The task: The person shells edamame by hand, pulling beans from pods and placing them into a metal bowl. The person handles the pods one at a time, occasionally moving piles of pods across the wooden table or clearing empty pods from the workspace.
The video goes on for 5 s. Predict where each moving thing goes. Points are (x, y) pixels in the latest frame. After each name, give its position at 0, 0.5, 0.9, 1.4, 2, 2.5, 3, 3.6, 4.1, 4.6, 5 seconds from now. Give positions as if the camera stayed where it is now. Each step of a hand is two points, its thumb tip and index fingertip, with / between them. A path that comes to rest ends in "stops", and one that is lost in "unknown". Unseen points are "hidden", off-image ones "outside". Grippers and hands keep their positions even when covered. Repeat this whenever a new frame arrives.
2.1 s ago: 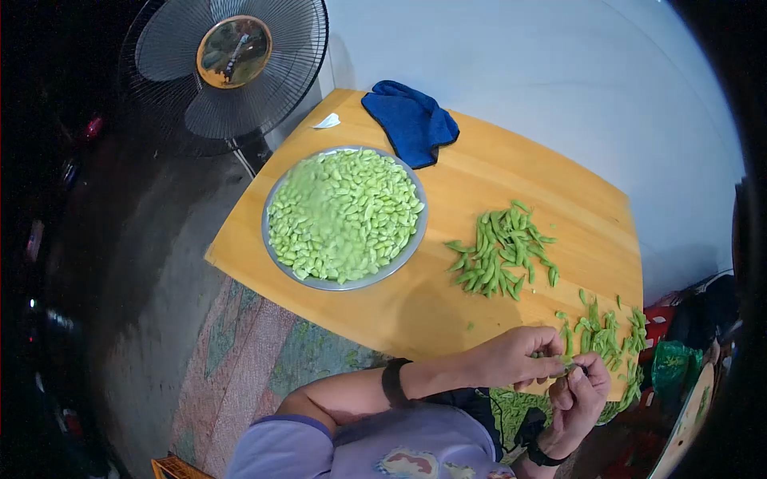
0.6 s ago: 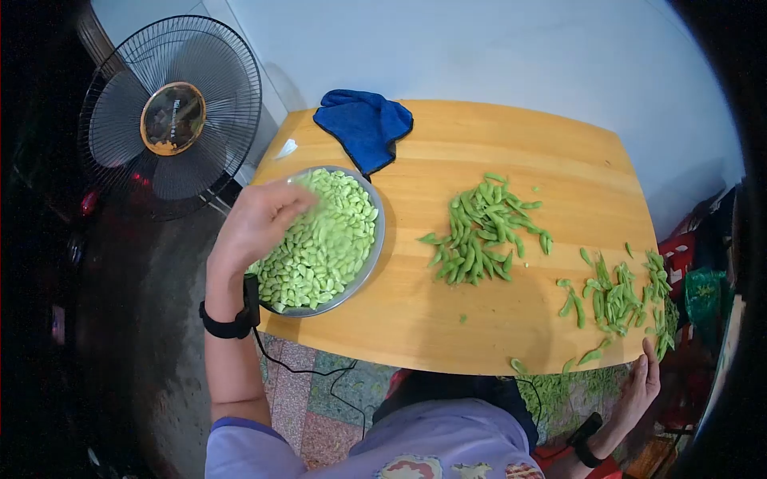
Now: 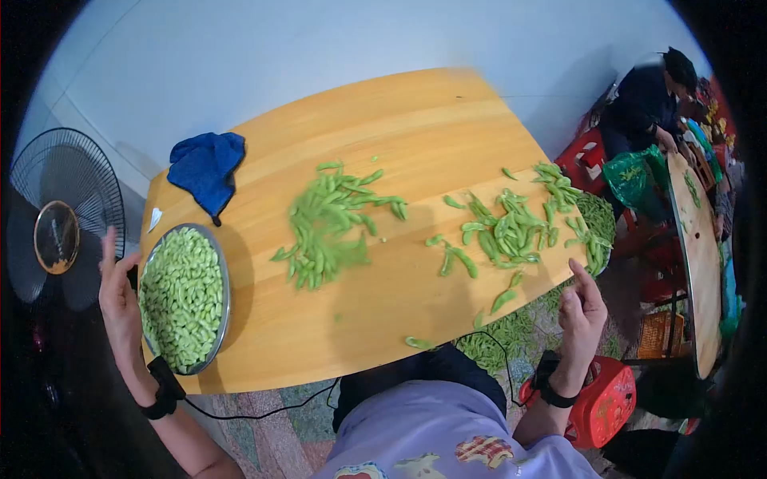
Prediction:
small black shelling tool: hidden (568, 309) (544, 302) (491, 271) (488, 283) (492, 301) (481, 315) (522, 274) (482, 284) (482, 299) (489, 304)
green edamame pod: (399, 210) hidden hidden hidden (452, 277) hidden hidden hidden hidden hidden hidden
green edamame pod: hidden hidden hidden hidden hidden hidden hidden hidden (452, 265) (461, 289) (463, 301)
left hand: (127, 274)/(132, 251) (403, 219)/(405, 214) (410, 217)/(411, 212) (439, 222)/(433, 223) (471, 262)/(466, 263) (478, 286)/(470, 286) (462, 304)/(460, 293) (414, 225)/(405, 221) (442, 255)/(444, 257) (456, 276)/(458, 279) (461, 298)/(459, 296)
right hand: (567, 293)/(573, 269) (547, 309)/(557, 289) (526, 308)/(536, 296) (475, 277)/(470, 270) (467, 290)/(473, 276) (470, 313)/(470, 297) (465, 319)/(468, 307) (501, 274)/(517, 248) (467, 294)/(460, 285) (464, 305)/(466, 291) (472, 320)/(465, 313)

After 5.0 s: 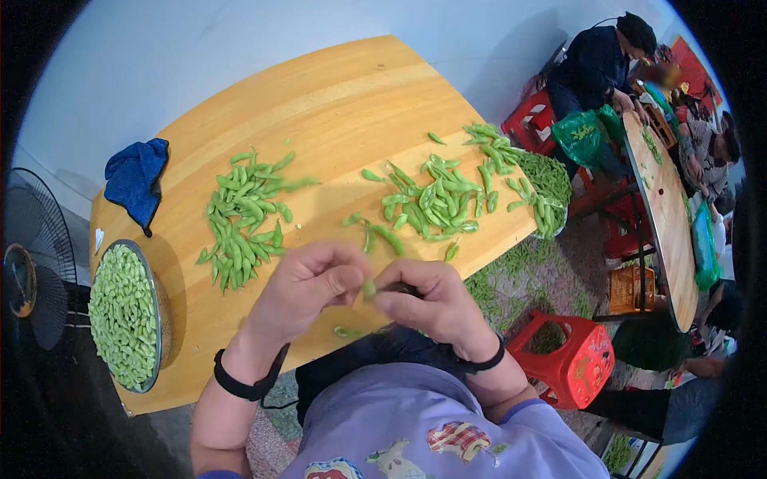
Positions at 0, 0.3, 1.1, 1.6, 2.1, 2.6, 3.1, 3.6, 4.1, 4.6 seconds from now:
small black shelling tool: (401, 290) (408, 293) (431, 254) (409, 260) (420, 297) (420, 285) (423, 294) (415, 292) (413, 291) (412, 276)
green edamame pod: (302, 182) (302, 182) (340, 217) (376, 251) (387, 310) (389, 289) (391, 305) (386, 286) (381, 269) (386, 259)
left hand: (365, 286)/(362, 284) (371, 290)/(373, 286) (325, 181)/(320, 180) (367, 237)/(376, 230) (382, 275)/(392, 278) (378, 270)/(380, 262) (383, 284)/(385, 279) (390, 273)/(383, 282) (375, 270)/(380, 277) (366, 257)/(373, 258)
right hand: (381, 310)/(374, 303) (386, 308)/(385, 299) (410, 264)/(414, 247) (391, 275)/(385, 254) (397, 315)/(391, 302) (401, 303)/(398, 282) (399, 311)/(397, 294) (394, 298)/(398, 285) (390, 293)/(395, 286) (387, 276)/(394, 267)

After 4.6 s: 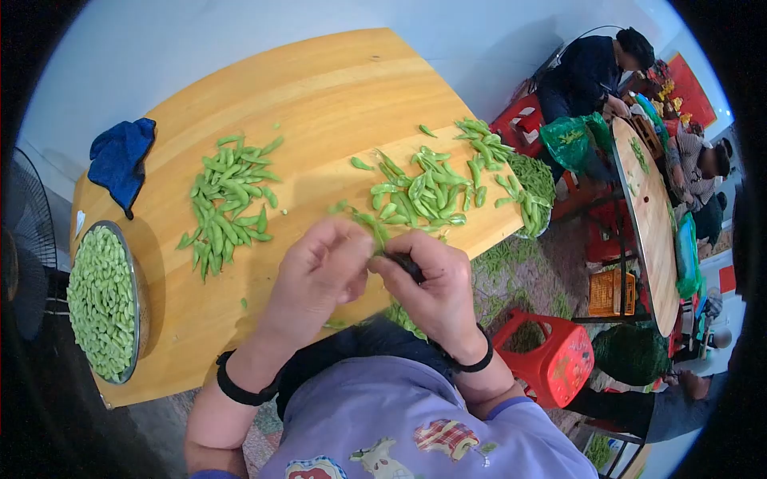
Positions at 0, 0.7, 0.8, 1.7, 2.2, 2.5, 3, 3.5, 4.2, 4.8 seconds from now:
small black shelling tool: (404, 263) (409, 255) (407, 262) (413, 292) (391, 299) (443, 219) (378, 252) (368, 252) (373, 266) (389, 285)
green edamame pod: (379, 244) (378, 249) (382, 248) (378, 279) (365, 287) hidden hidden hidden hidden hidden
green edamame pod: hidden hidden hidden hidden hidden hidden hidden (333, 239) (341, 242) (342, 258)
left hand: (358, 243)/(365, 243) (368, 271)/(371, 284) (365, 274)/(367, 288) (380, 315)/(371, 305) (346, 303)/(357, 309) (232, 190)/(223, 207) (250, 187)/(244, 199) (340, 227)/(319, 232) (355, 248)/(339, 248) (365, 277)/(353, 273)
right hand: (378, 263)/(386, 254) (389, 255)/(386, 255) (390, 266)/(385, 259) (386, 303)/(394, 295) (380, 299)/(384, 287) (420, 212)/(433, 195) (356, 265)/(354, 249) (349, 268)/(347, 246) (357, 276)/(355, 256) (362, 300)/(363, 286)

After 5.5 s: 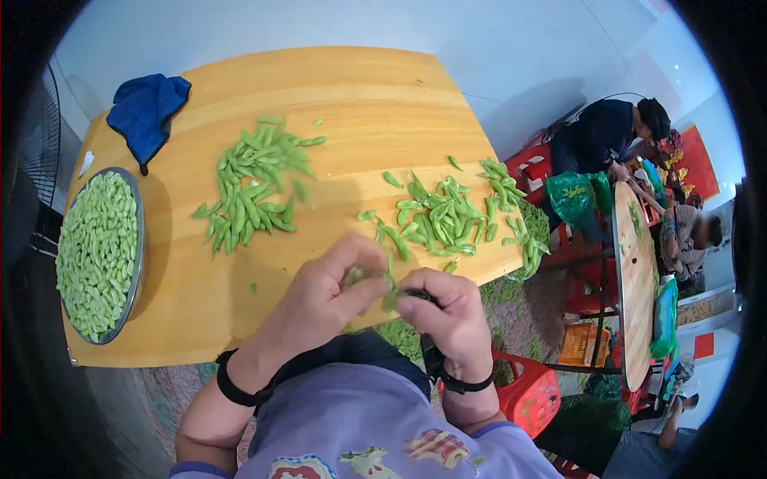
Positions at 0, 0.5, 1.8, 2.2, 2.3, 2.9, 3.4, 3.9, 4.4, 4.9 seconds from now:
small black shelling tool: (418, 296) (399, 323) (410, 328) (401, 308) (395, 314) (406, 293) (405, 302) (421, 309) (405, 334) (449, 259)
green edamame pod: (391, 287) (383, 316) (385, 322) (369, 296) (368, 298) (380, 274) (379, 279) (391, 287) (374, 313) hidden
left hand: (383, 285)/(378, 272) (376, 305)/(377, 276) (371, 332)/(370, 309) (355, 311)/(354, 290) (356, 304)/(359, 280) (339, 282)/(339, 277) (358, 305)/(362, 316) (389, 322)/(386, 312) (366, 322)/(372, 335) (292, 268)/(300, 275)
right hand: (397, 305)/(398, 298) (396, 330)/(405, 322) (392, 344)/(396, 337) (377, 322)/(379, 314) (373, 323)/(377, 314) (378, 299)/(384, 290) (384, 313)/(385, 299) (400, 313)/(409, 305) (389, 342)/(392, 330) (427, 267)/(438, 238)

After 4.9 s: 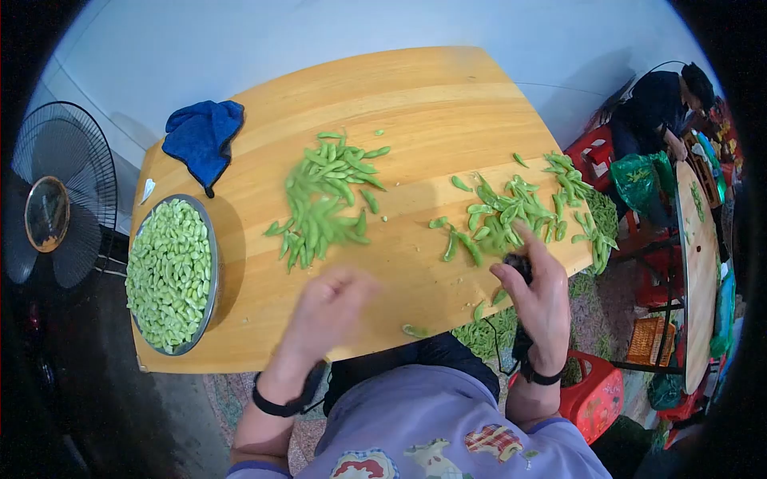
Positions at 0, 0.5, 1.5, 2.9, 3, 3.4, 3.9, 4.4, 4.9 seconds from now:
small black shelling tool: (518, 267) (483, 285) (461, 300) (479, 305) (476, 306) (484, 305) (462, 296) (417, 297) (484, 255)
green edamame pod: hidden hidden (437, 295) (454, 309) (455, 311) (458, 316) (440, 276) (407, 268) hidden
left hand: (367, 283)/(374, 289) (315, 235)/(303, 226) (437, 275)/(436, 270) (456, 285)/(449, 281) (466, 282)/(457, 284) (460, 292)/(452, 301) (425, 269)/(434, 275) (402, 274)/(406, 265) (116, 238)/(121, 233)
right hand: (497, 276)/(507, 246) (467, 287)/(476, 277) (448, 313)/(449, 297) (458, 322)/(457, 322) (455, 310)/(465, 308) (467, 318)/(463, 321) (445, 302)/(453, 295) (412, 296)/(413, 292) (475, 254)/(483, 259)

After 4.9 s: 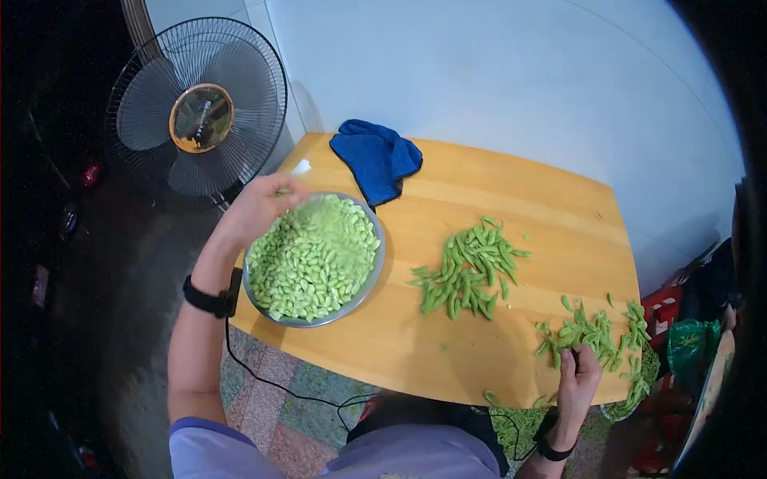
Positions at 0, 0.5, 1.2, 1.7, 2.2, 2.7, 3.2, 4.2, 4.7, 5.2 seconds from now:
small black shelling tool: (573, 357) (593, 358) (598, 371) (547, 376) (542, 383) (536, 384) (538, 382) (542, 379) (540, 370) (542, 379)
green edamame pod: hidden hidden hidden hidden (524, 369) (529, 369) (530, 388) (538, 357) (531, 354) (531, 364)
left hand: (301, 199)/(306, 199) (302, 199)/(306, 191) (436, 303)/(436, 298) (475, 324)/(484, 314) (527, 349)/(529, 354) (533, 366)/(532, 366) (535, 384)/(532, 386) (531, 361)/(533, 350) (528, 355)/(532, 346) (528, 365)/(540, 355)
right hand: (568, 354)/(571, 359) (589, 356)/(590, 359) (590, 368)/(599, 353) (531, 385)/(547, 345) (528, 392)/(529, 379) (526, 392)/(527, 382) (532, 405)/(523, 403) (530, 379)/(532, 377) (527, 371)/(528, 370) (528, 383)/(526, 383)

